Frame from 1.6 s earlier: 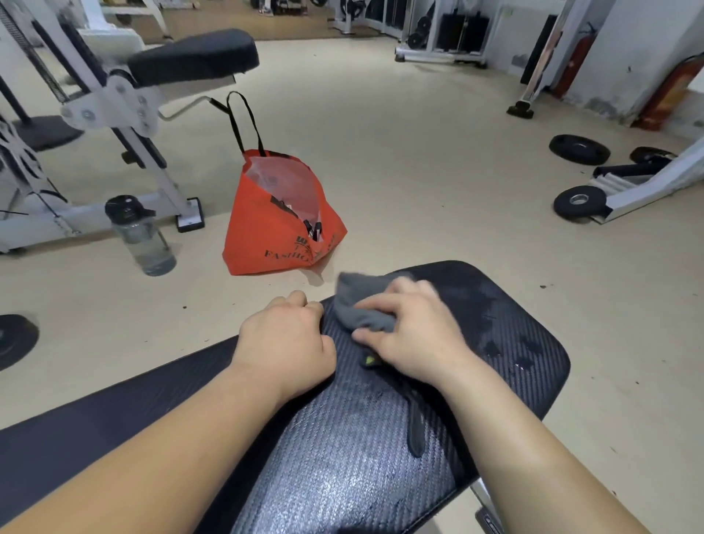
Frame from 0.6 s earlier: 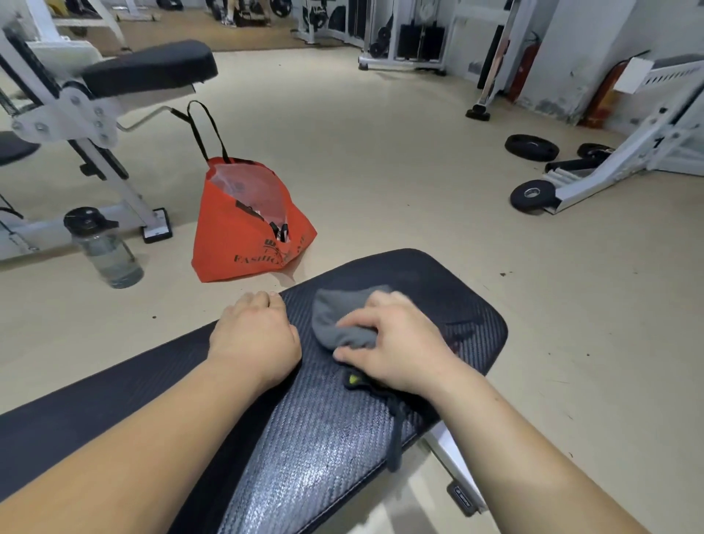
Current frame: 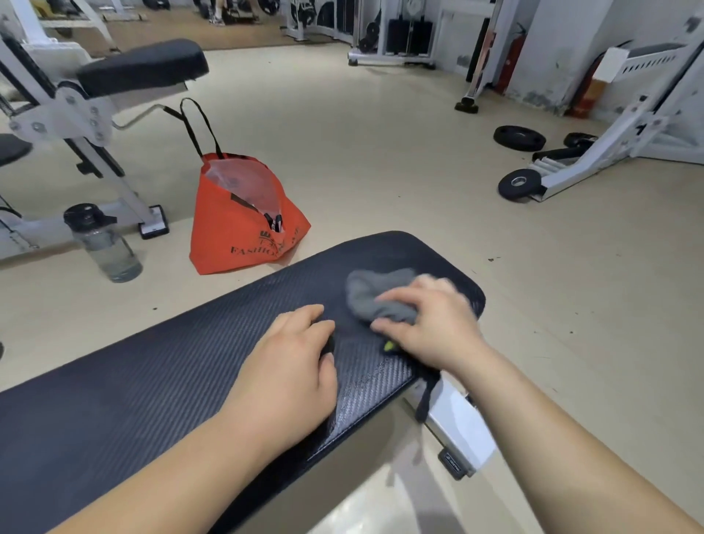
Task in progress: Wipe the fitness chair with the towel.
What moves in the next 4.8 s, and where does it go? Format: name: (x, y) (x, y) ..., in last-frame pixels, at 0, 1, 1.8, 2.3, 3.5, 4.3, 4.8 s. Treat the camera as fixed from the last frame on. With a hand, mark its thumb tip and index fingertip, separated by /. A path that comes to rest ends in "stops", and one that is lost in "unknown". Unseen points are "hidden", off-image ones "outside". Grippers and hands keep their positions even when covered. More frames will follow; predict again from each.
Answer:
grey towel with black loop: (385, 299) (367, 339) (188, 402) outside outside hidden hidden
left hand: (326, 356)/(331, 331) (279, 412)/(293, 393) outside outside unknown
right hand: (370, 321)/(377, 299) (350, 359)/(367, 341) (124, 444)/(168, 399) outside outside unknown

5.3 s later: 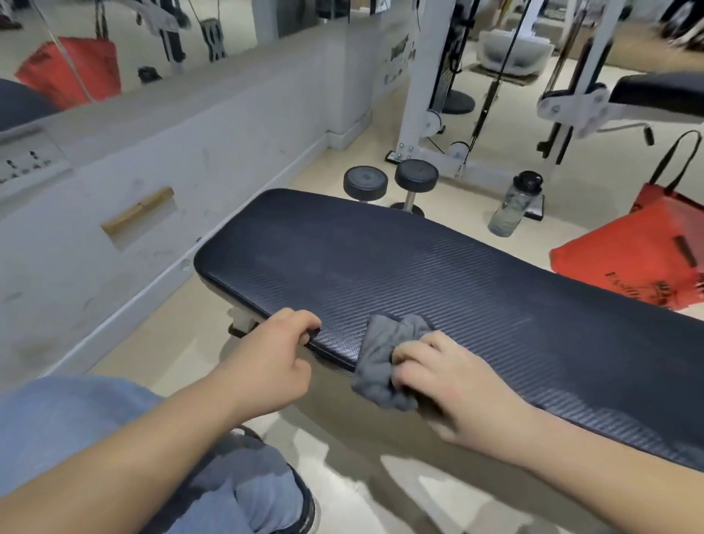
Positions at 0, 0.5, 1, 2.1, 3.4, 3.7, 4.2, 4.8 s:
grey towel with black loop: (394, 359) (311, 302) (289, 215) (330, 279) (604, 293) outside outside outside
left hand: (296, 359)/(322, 334) (365, 322)/(337, 274) (320, 219)/(300, 199) (363, 294)/(347, 262) (643, 296)/(600, 290) outside outside outside
right hand: (414, 389)/(403, 385) (353, 243)/(347, 236) (423, 221)/(431, 226) (497, 289)/(493, 295) outside outside outside outside

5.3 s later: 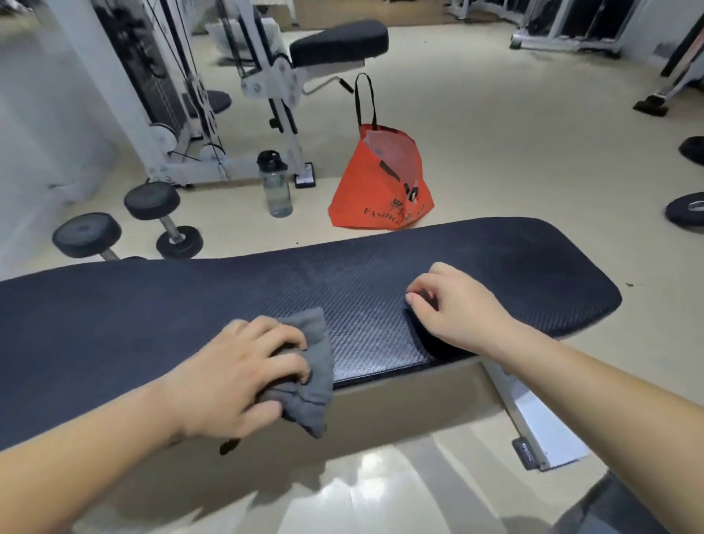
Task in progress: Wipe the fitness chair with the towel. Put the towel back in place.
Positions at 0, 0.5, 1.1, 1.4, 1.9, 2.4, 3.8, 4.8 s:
grey towel with black loop: (295, 369) (415, 269) (317, 331) (181, 302) (277, 264) outside hidden hidden
left hand: (278, 403)/(299, 379) (469, 289)/(446, 252) (326, 354)/(333, 323) (202, 302)/(194, 278) (294, 285)/(289, 262) outside unknown
right hand: (408, 293)/(407, 299) (467, 253)/(461, 252) (365, 280)/(366, 285) (302, 291)/(305, 293) (330, 266)/(334, 270) outside unknown

